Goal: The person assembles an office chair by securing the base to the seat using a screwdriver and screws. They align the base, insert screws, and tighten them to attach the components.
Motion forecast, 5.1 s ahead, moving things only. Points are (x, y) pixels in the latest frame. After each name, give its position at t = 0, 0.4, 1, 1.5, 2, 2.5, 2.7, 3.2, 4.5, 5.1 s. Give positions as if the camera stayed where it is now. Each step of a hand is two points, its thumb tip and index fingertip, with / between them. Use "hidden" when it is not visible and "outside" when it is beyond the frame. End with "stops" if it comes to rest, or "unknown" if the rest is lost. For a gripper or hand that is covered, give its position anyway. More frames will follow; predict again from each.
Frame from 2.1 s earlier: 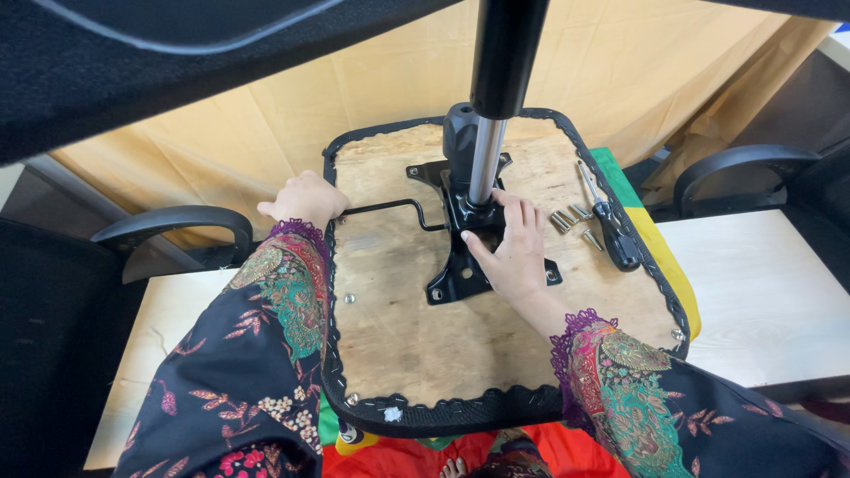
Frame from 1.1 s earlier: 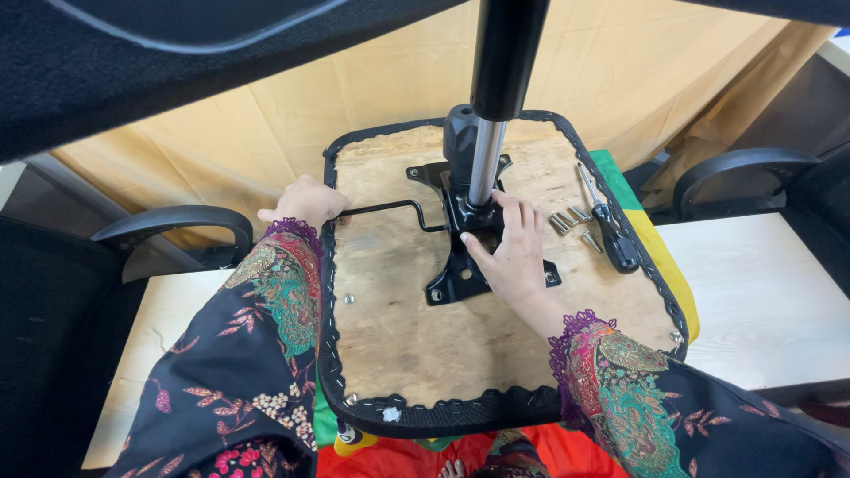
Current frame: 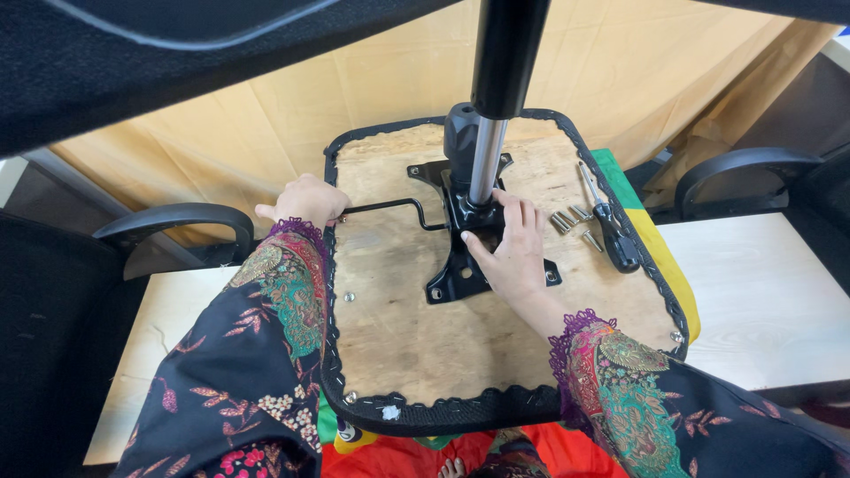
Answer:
left hand: (332, 212)/(333, 219) (346, 218)/(338, 214) (354, 217)/(329, 207) (342, 215)/(340, 218) (352, 223)/(334, 213) (350, 221)/(332, 211) (351, 222)/(337, 215) (336, 206)/(342, 211) (339, 210)/(333, 208) (352, 193)/(337, 190)
right hand: (467, 237)/(496, 192) (468, 235)/(498, 192) (472, 235)/(502, 190) (472, 235)/(502, 191) (473, 235)/(503, 190) (472, 236)/(504, 190) (473, 236)/(503, 190) (471, 235)/(500, 193) (467, 185)/(491, 166) (471, 190)/(487, 170)

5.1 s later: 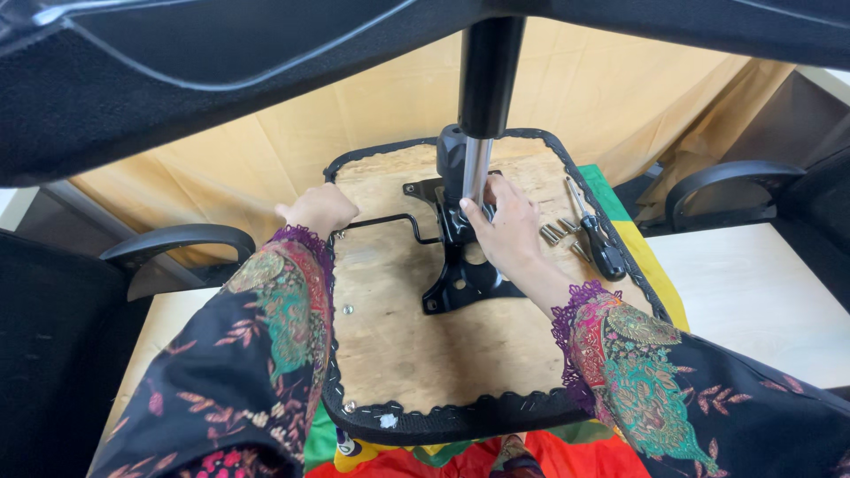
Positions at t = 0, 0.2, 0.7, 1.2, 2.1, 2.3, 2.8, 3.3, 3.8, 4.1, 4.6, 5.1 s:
black bent chair adjustment lever: (368, 222) (370, 220) (353, 220) (342, 220) (353, 220) stops
left hand: (352, 210)/(338, 207) (355, 197)/(353, 195) (339, 231)/(325, 214) (342, 230)/(320, 212) (345, 235)/(328, 219) stops
right hand: (465, 205)/(480, 187) (467, 203)/(482, 186) (413, 208)/(419, 204) (342, 213)/(344, 209) (355, 219)/(348, 218) (351, 219)/(340, 216) (349, 216)/(347, 216) (349, 219)/(352, 212) (345, 222)/(357, 214) (332, 215)/(333, 208) (337, 217)/(335, 210) (344, 222)/(352, 215)

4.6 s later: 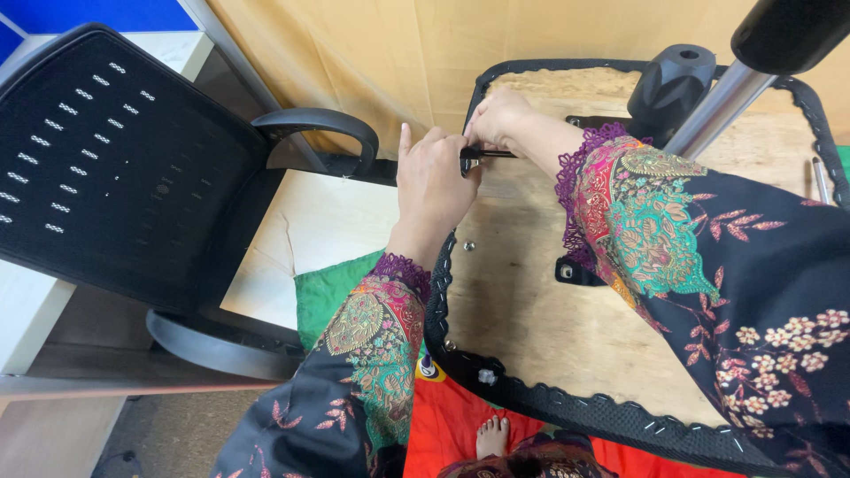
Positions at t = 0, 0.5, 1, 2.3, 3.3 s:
right hand: (469, 143)/(469, 134) (475, 150)/(486, 144) (474, 152)/(485, 148) (466, 142)/(474, 137) (474, 147)/(480, 150)

